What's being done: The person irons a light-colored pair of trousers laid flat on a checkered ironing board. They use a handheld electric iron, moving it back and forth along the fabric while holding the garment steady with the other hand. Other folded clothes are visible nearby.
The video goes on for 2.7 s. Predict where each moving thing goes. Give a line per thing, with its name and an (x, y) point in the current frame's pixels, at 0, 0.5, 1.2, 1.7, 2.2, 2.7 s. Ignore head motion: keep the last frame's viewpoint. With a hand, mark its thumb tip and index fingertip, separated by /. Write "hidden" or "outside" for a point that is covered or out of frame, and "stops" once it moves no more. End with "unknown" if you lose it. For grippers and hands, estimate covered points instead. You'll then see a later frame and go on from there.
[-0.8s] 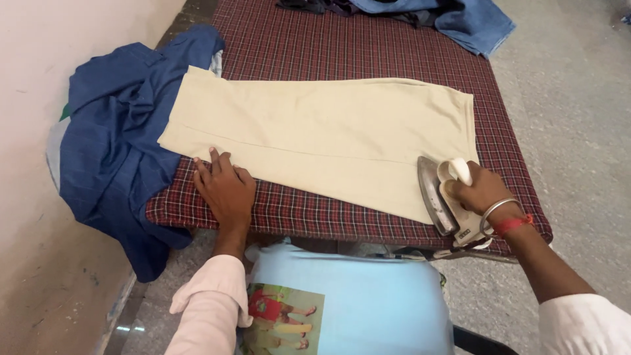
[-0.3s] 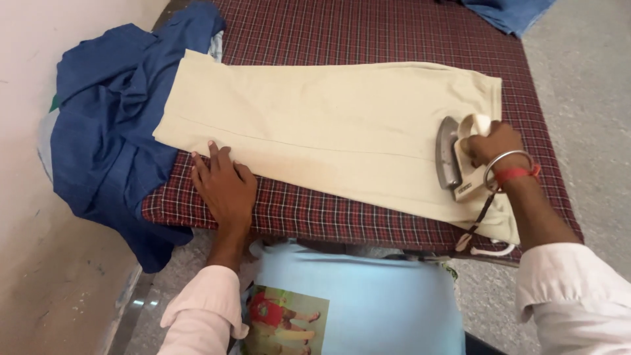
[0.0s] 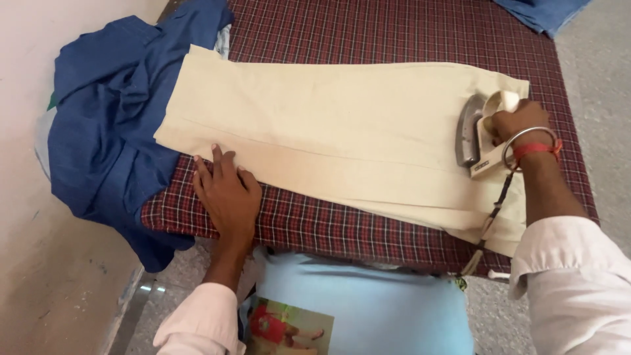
cream electric iron: (485, 134) (484, 122) (453, 145) (454, 108) (431, 123) (402, 152)
right hand: (495, 126)/(505, 121) (494, 112)/(501, 115) (461, 133)/(464, 130) (464, 97)/(468, 95) (437, 111)/(444, 111) (408, 137)/(414, 135)

